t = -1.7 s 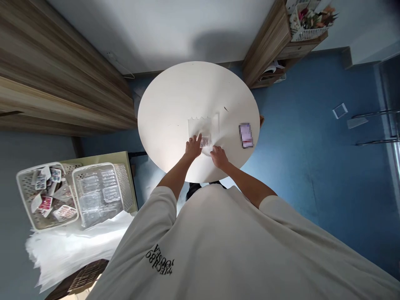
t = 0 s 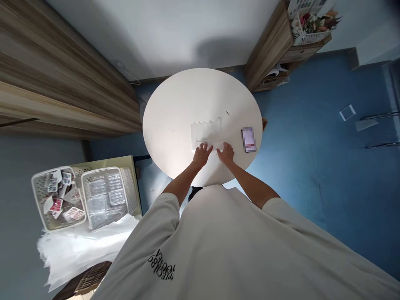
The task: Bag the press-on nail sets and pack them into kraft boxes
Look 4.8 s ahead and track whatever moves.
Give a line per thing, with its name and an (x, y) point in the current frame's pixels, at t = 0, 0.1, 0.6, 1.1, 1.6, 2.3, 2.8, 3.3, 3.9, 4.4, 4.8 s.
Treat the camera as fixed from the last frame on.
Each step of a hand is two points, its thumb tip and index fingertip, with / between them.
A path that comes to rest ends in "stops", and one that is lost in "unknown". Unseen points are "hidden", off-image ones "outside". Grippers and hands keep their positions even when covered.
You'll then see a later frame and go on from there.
white foam wrapping sheet: (206, 134) (207, 134) (207, 135) (201, 134) (200, 135) (203, 131) (206, 133) (207, 132) (207, 132) (203, 148) (203, 146)
left hand: (207, 158)/(213, 146) (208, 158)/(213, 146) (210, 157)/(214, 144) (204, 153)/(206, 135) (196, 149)/(189, 148) (202, 149)/(200, 146) (203, 149)/(207, 147) (200, 155)/(207, 147) (202, 153)/(207, 145) (203, 169)/(205, 159) (201, 161)/(199, 150)
right hand: (219, 149)/(223, 144) (218, 148)/(223, 145) (218, 148)/(220, 148) (210, 148)/(207, 145) (206, 153)/(204, 145) (206, 158)/(204, 146) (209, 163)/(203, 154) (213, 156)/(206, 148) (212, 156)/(205, 148) (211, 165)/(205, 162) (207, 152)/(204, 151)

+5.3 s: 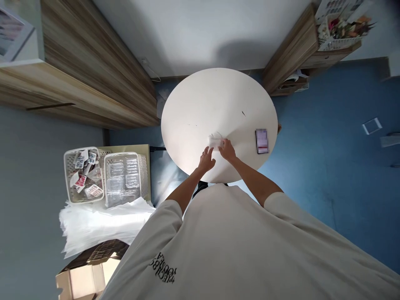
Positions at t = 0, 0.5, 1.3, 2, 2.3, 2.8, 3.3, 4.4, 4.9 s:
white foam wrapping sheet: (216, 141) (207, 138) (183, 127) stops
clear hinged plastic case: hidden hidden hidden hidden hidden hidden hidden (128, 176) (192, 155)
left hand: (213, 161)/(214, 149) (205, 160)/(207, 148) (183, 163)/(186, 151) (189, 171)/(191, 159) (195, 185)/(196, 174) (162, 190)/(162, 180) (127, 194)/(130, 183) (134, 174)/(131, 163) (191, 149)/(188, 149)
right hand: (220, 147)/(221, 141) (209, 151)/(208, 143) (190, 140)/(188, 130) (208, 163)/(208, 152) (216, 173)/(213, 163) (186, 177)/(182, 170) (142, 182)/(138, 177) (142, 166)/(140, 163) (196, 153)/(193, 150)

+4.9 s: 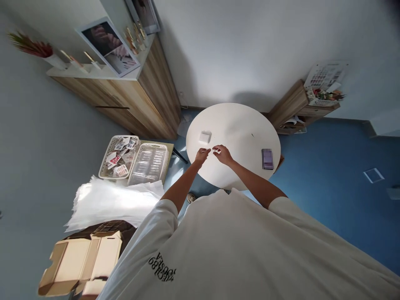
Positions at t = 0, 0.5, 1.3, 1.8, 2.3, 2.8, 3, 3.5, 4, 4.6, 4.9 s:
clear hinged plastic case: (212, 151) (230, 158) stops
card of pale pink press-on nails: (121, 171) (121, 171) (121, 171) (121, 171) (121, 171) (121, 171) (121, 171) (121, 171) (121, 171) (124, 163) (125, 158)
left hand: (210, 149)/(207, 151) (229, 157)/(224, 156) (229, 159)/(226, 159) (230, 165)/(225, 159) (227, 168)/(224, 160) (223, 167)/(222, 160) (219, 164)/(218, 159) (199, 158)/(200, 154) (163, 155)/(166, 151) (123, 172)/(122, 164) (124, 170)/(126, 166)
right hand: (214, 153)/(212, 150) (233, 157)/(230, 160) (234, 160)/(231, 160) (235, 160)/(231, 160) (236, 157)/(233, 153) (237, 157)/(232, 153) (231, 156)/(227, 154) (211, 154)/(205, 153) (178, 154)/(173, 154) (144, 164)/(140, 165) (145, 164)/(142, 165)

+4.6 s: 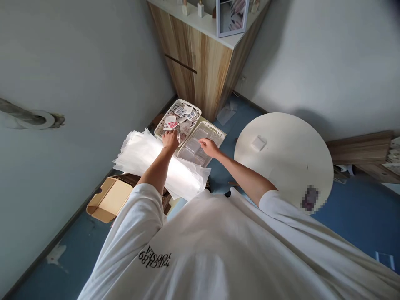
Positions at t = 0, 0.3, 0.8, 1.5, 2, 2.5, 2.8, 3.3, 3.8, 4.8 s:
card of pale pink press-on nails: (182, 132) (187, 129) (195, 124) (265, 159) (284, 176) (272, 185) (271, 184) (272, 184) (277, 176) (273, 176)
left hand: (177, 139)/(178, 131) (179, 138)/(180, 134) (194, 127)/(195, 122) (259, 160)/(258, 157) (277, 179)/(275, 175) (267, 185)/(265, 179) (268, 184)/(266, 178) (272, 177)/(270, 170) (273, 173)/(275, 166) (264, 184)/(270, 180)
right hand: (202, 144)/(196, 142) (202, 144)/(198, 143) (210, 140)/(207, 138) (272, 160)/(271, 160) (288, 179)/(287, 178) (277, 186)/(274, 184) (276, 187)/(273, 184) (280, 179)/(278, 175) (286, 175)/(284, 171) (275, 191)/(270, 186)

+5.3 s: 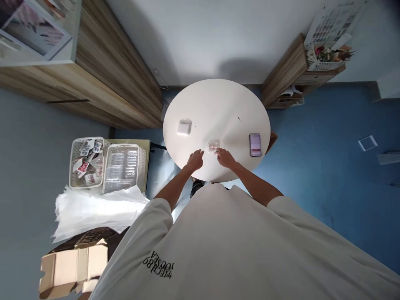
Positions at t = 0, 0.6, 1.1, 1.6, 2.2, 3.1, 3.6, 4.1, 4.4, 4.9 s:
white foam wrapping sheet: hidden hidden hidden hidden (108, 214) (104, 214) (124, 185) (182, 156) (203, 142) (213, 131)
left hand: (201, 160)/(205, 152) (178, 171)/(181, 161) (128, 201)/(132, 190) (110, 220)/(107, 206) (111, 219)/(109, 205) (110, 221)/(106, 206) (136, 194)/(134, 180) (184, 159)/(184, 147) (201, 151)/(201, 141) (205, 151)/(206, 144)
right hand: (219, 157)/(213, 154) (193, 162)/(188, 162) (145, 194)/(142, 193) (120, 209)/(119, 205) (113, 205)/(113, 205) (112, 202)/(114, 202) (149, 174)/(151, 176) (203, 145)/(204, 146) (224, 138)/(225, 140) (231, 142)/(231, 138)

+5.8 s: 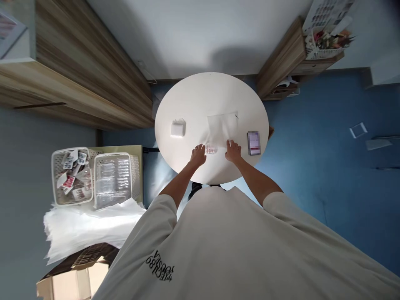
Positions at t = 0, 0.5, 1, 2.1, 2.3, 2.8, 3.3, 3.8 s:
clear hinged plastic case: (211, 149) (206, 151) (203, 148) (210, 144) (210, 145) (210, 145) hidden hidden
card of pale pink press-on nails: (211, 150) (206, 152) (203, 148) (210, 145) (210, 146) (210, 145) hidden hidden
white foam wrapping sheet: (223, 130) (222, 132) (209, 138) stops
left hand: (205, 156)/(206, 147) (205, 157)/(205, 147) (202, 155)/(200, 143) (208, 151)/(209, 140) (212, 152)/(208, 144) (203, 146)/(205, 144) (205, 147)/(209, 143) (208, 156)/(215, 147)
right hand: (227, 152)/(228, 141) (228, 154)/(225, 144) (215, 165)/(210, 154) (221, 158)/(218, 157) (220, 153)/(218, 152) (218, 148)/(214, 146) (215, 154)/(210, 146) (222, 149)/(223, 144)

